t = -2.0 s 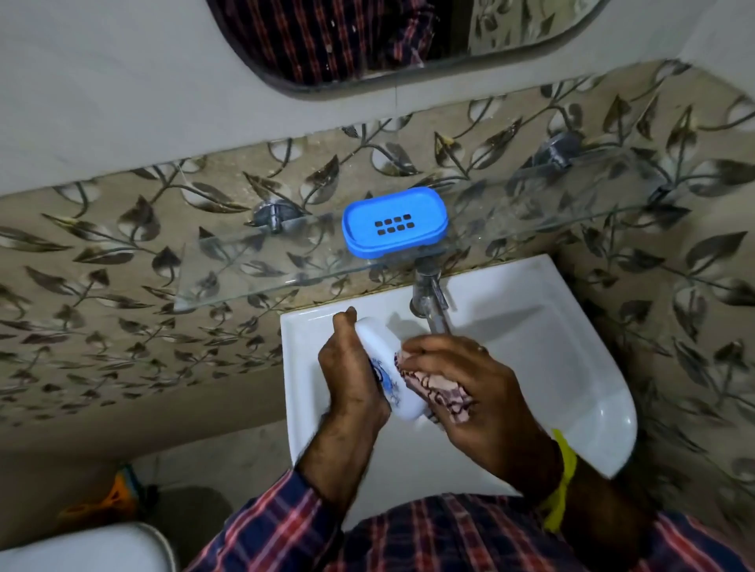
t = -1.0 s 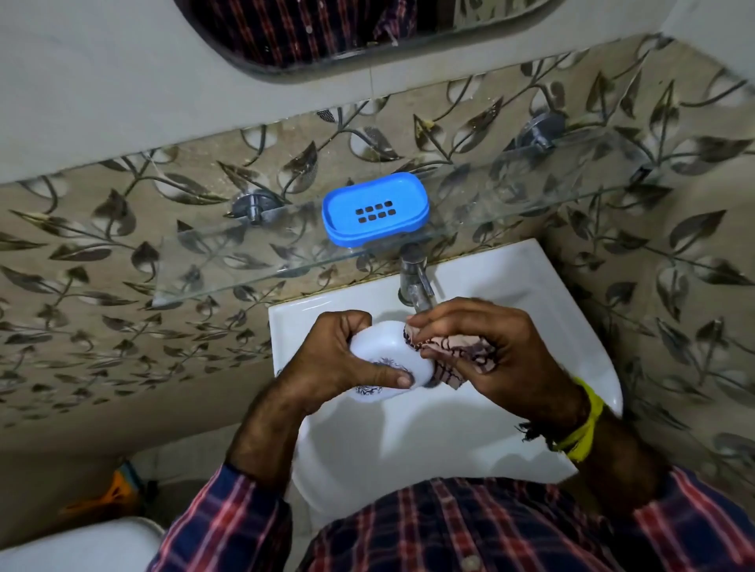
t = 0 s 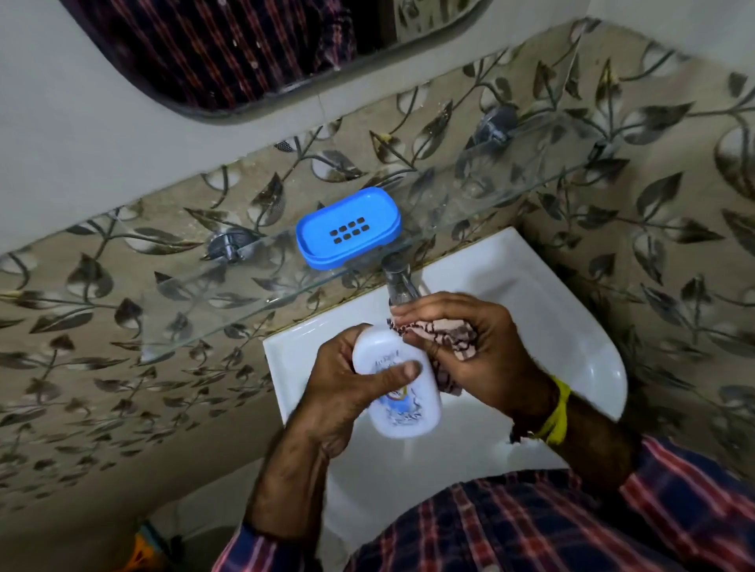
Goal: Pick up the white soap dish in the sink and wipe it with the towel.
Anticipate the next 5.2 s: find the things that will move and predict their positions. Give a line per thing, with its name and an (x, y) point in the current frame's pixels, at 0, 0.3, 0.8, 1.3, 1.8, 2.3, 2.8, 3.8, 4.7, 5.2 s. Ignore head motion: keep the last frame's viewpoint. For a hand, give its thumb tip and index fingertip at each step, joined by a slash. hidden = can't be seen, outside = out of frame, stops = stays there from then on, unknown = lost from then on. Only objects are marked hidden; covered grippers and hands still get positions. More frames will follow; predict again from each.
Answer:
white soap dish: (396, 382) (368, 362) (381, 356) (359, 332) (391, 354) (379, 343) (369, 330) (381, 342) (371, 335) (366, 335)
pink checkered towel: (446, 346) (443, 361) (435, 332) (436, 346) (433, 302) (446, 315) (451, 363) (403, 332) (396, 348) (406, 377)
left hand: (414, 369)/(396, 348) (380, 346)/(369, 322) (390, 335)/(379, 318) (350, 309)/(365, 300) (413, 359)/(385, 342) (394, 339)/(383, 321) (382, 313)/(377, 307) (359, 301)/(367, 292) (346, 309)/(357, 284) (334, 308)/(350, 287)
right hand: (406, 333)/(402, 317) (409, 346)/(405, 327) (399, 329)/(397, 308) (403, 330)/(410, 297) (397, 317)/(391, 288) (413, 301)/(408, 281) (424, 340)/(420, 321) (383, 320)/(375, 312) (388, 345)/(367, 327) (388, 375)/(373, 356)

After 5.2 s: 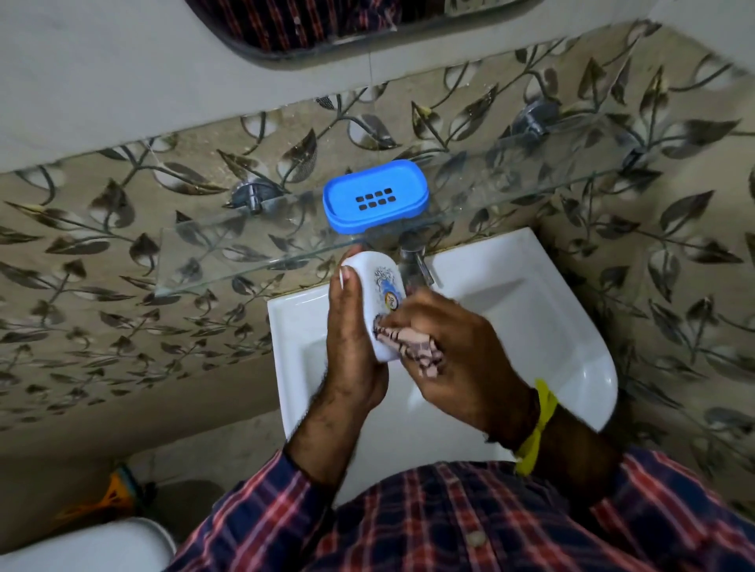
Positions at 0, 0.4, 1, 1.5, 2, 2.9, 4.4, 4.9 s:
white soap dish: (377, 304) (385, 312) (390, 343) (382, 339) (375, 335) (370, 321) (388, 381) (362, 350)
pink checkered towel: (413, 347) (439, 372) (433, 349) (432, 316) (445, 349) (404, 406) (493, 388) (462, 362)
left hand: (352, 271)/(368, 256) (362, 278)/(371, 263) (366, 304)/(385, 294) (367, 306)/(364, 291) (361, 295)/(360, 283) (353, 291)/(350, 273) (414, 392)/(383, 346) (375, 337)/(349, 295)
right hand: (396, 343)/(384, 322) (421, 361)/(408, 335) (415, 336)/(394, 305) (402, 313)/(393, 285) (416, 329)/(399, 308) (396, 372)/(387, 351) (483, 356)/(483, 352) (434, 330)/(444, 331)

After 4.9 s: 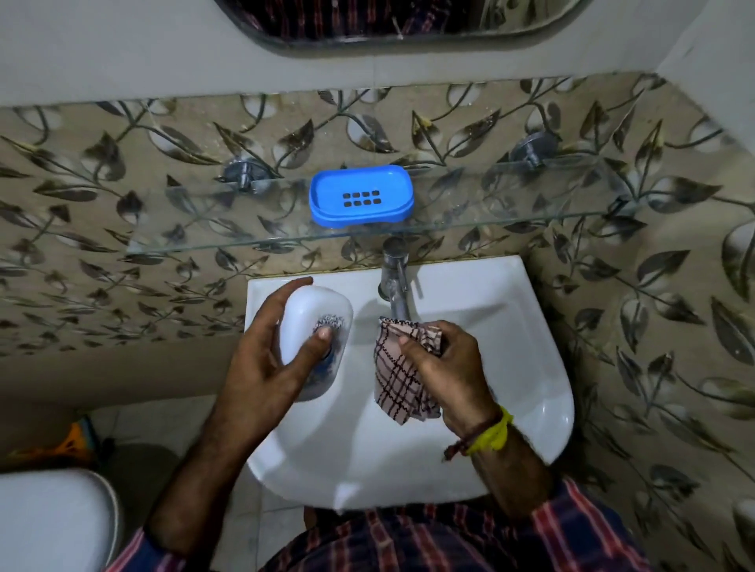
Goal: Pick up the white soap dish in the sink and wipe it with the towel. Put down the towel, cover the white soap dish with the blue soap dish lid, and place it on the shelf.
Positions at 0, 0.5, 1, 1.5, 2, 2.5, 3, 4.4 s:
white soap dish: (315, 341) (254, 297) (244, 338) (278, 340) (256, 289) (271, 268) (335, 295) (376, 240)
pink checkered towel: (405, 369) (289, 316) (287, 285) (287, 285) (287, 285) (287, 285) (287, 285) hidden
blue perforated soap dish lid: (361, 197) (361, 197) (361, 197) (361, 197) (364, 195) (409, 222) (359, 309) (374, 276)
left hand: (330, 331)/(314, 285) (266, 290)/(246, 253) (221, 308)/(258, 307) (259, 298)/(322, 303) (256, 264)/(286, 265) (243, 244)/(265, 224) (340, 275)/(335, 236) (359, 294)/(347, 213)
right hand: (398, 336)/(408, 339) (298, 278)/(305, 288) (328, 307)/(344, 295) (362, 235)/(386, 211) (380, 228)/(387, 155) (428, 217)/(444, 157) (360, 292)/(376, 241) (403, 279)/(416, 215)

